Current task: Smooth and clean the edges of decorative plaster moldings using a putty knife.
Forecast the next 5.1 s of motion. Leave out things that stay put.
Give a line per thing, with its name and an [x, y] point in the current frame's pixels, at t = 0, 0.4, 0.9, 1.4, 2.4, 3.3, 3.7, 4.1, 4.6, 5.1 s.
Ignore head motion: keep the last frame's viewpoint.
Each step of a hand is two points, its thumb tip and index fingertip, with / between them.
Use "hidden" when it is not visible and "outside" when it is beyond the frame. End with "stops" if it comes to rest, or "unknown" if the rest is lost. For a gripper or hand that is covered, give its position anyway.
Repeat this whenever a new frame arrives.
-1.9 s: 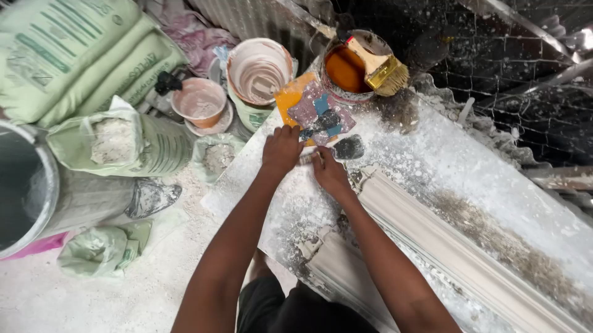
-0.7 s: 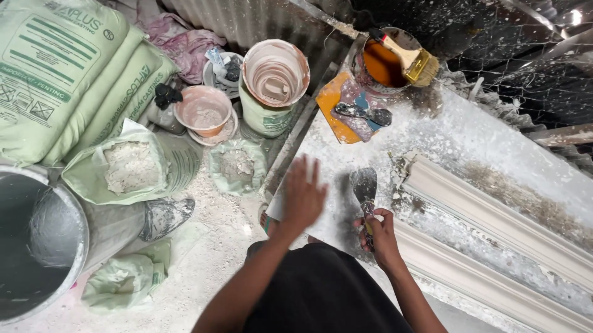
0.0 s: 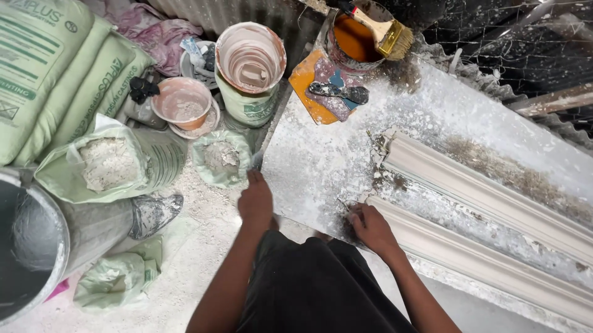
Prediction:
putty knife with purple handle: [257, 172] [313, 205] [346, 241] [354, 240] [350, 233] [359, 223] [352, 228] [357, 215] [348, 218] [365, 214]
left hand: [261, 188]/[256, 173] [321, 222]/[311, 207] [342, 259]/[341, 241] [343, 255]/[345, 245] [343, 246]/[346, 231] [356, 237]/[354, 229] [342, 244]/[348, 231] [351, 226]/[350, 215] [341, 221]/[335, 226] [356, 223]/[360, 212]
right hand: [352, 215]/[355, 208] [353, 223]/[360, 227] [369, 215]/[364, 222] [374, 217]/[360, 211] [383, 205]/[374, 212] [377, 219]/[378, 218] [382, 220]/[388, 231] [387, 220]/[395, 234] [385, 221]/[392, 233] [385, 219]/[390, 229]

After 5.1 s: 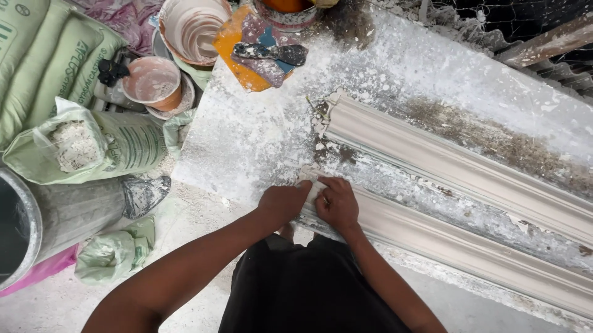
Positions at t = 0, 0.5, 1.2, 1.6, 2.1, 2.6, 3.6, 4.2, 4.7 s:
putty knife with purple handle: [304, 188] [299, 177] [300, 170] [317, 154] [311, 151] [311, 147] [318, 132] [315, 139] [315, 140]
left hand: [292, 198]/[300, 186] [294, 181]/[295, 174] [297, 183]/[295, 171] [308, 166]/[314, 149] [310, 163]/[312, 153] [309, 161]/[312, 149] [319, 141]/[319, 140] [309, 152]/[315, 142] [315, 143]/[311, 146]
right hand: [322, 193]/[328, 204] [321, 195]/[327, 205] [319, 188]/[320, 191] [328, 178]/[324, 183] [322, 122]/[322, 119] [322, 119]/[320, 129] [352, 129]/[343, 120] [353, 127]/[362, 144] [351, 134]/[360, 145]

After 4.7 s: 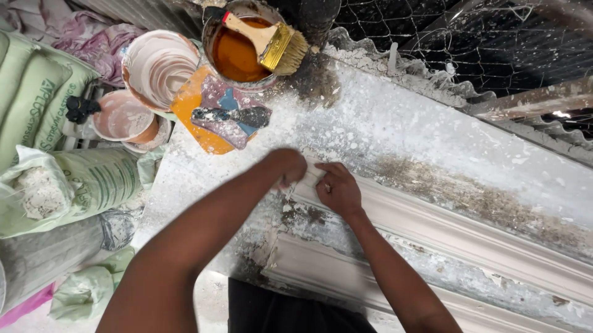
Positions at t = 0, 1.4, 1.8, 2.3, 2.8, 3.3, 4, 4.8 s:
putty knife with purple handle: [289, 179] [281, 163] [239, 246] [314, 286] [327, 281] [336, 275] [337, 278] [334, 272]
left hand: [289, 183]/[285, 186] [278, 176]/[276, 159] [244, 251]/[250, 241] [312, 293]/[313, 267] [310, 288]/[310, 273] [315, 269]/[315, 262] [316, 275]/[318, 267] [318, 284]/[307, 271]
right hand: [322, 179]/[332, 191] [323, 177]/[330, 192] [386, 182]/[402, 167] [320, 326]/[320, 280] [339, 299]/[328, 275] [349, 291]/[334, 269] [351, 293]/[337, 271] [345, 292]/[335, 266]

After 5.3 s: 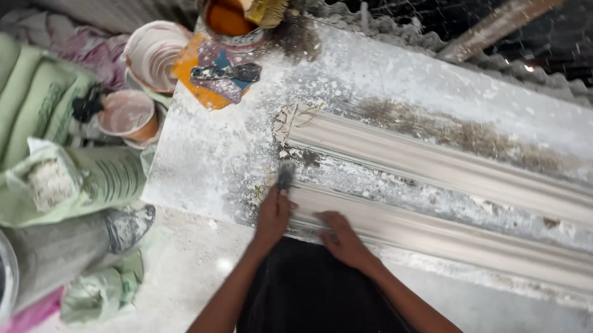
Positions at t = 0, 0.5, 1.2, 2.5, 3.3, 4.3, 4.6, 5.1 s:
putty knife with purple handle: [284, 186] [260, 170] [269, 173] [295, 179] [316, 185] [331, 191] [333, 192] [342, 196]
left hand: [285, 192]/[289, 198] [264, 177]/[272, 170] [270, 176]/[283, 174] [298, 184]/[306, 181] [314, 188]/[321, 185] [333, 197]/[341, 194] [335, 198]/[344, 195] [344, 201]/[355, 198]
right hand: [318, 233]/[317, 214] [365, 211]/[395, 202] [365, 211]/[395, 205] [364, 211]/[393, 205] [371, 222]/[394, 210] [398, 240]/[417, 223] stops

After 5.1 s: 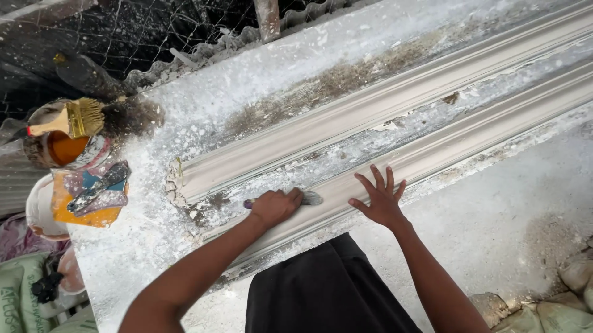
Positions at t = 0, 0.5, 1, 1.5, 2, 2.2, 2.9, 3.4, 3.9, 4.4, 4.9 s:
putty knife with purple handle: [285, 201] [290, 198] [301, 194] [315, 185] [312, 181] [330, 177] [344, 176] [342, 177] [361, 169] [362, 168] [390, 157]
left hand: [290, 204]/[297, 194] [290, 200]/[300, 192] [302, 198]/[313, 189] [318, 189]/[327, 180] [315, 184]/[326, 174] [338, 181]/[345, 171] [348, 179]/[357, 169] [345, 180]/[356, 170] [365, 172]/[376, 161] [365, 171]/[375, 163] [396, 160]/[401, 153]
right hand: [349, 200]/[356, 176] [350, 200]/[356, 175] [350, 201]/[357, 176] [356, 199]/[360, 174] [431, 161]/[437, 139] stops

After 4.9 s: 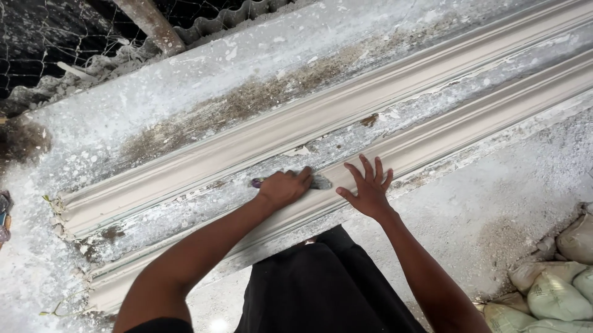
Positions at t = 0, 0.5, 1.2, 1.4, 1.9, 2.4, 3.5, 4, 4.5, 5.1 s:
putty knife with purple handle: [294, 182] [298, 176] [317, 165] [338, 159] [338, 160] [355, 146] [351, 169] [362, 159] [363, 157] [391, 208]
left hand: [298, 185]/[306, 178] [303, 180]/[311, 174] [324, 169]/[332, 161] [346, 163]/[353, 155] [347, 166]/[352, 157] [359, 147]/[362, 136] [360, 168]/[368, 160] [374, 159]/[381, 153] [375, 156]/[381, 149] [397, 205]/[385, 206]
right hand: [337, 189]/[346, 166] [345, 190]/[356, 161] [402, 164]/[412, 137] [400, 163]/[411, 136] [408, 161]/[417, 135] [464, 125]/[479, 110] [469, 128]/[484, 112] [470, 128]/[484, 111] [456, 131]/[471, 114] [492, 102]/[490, 85]

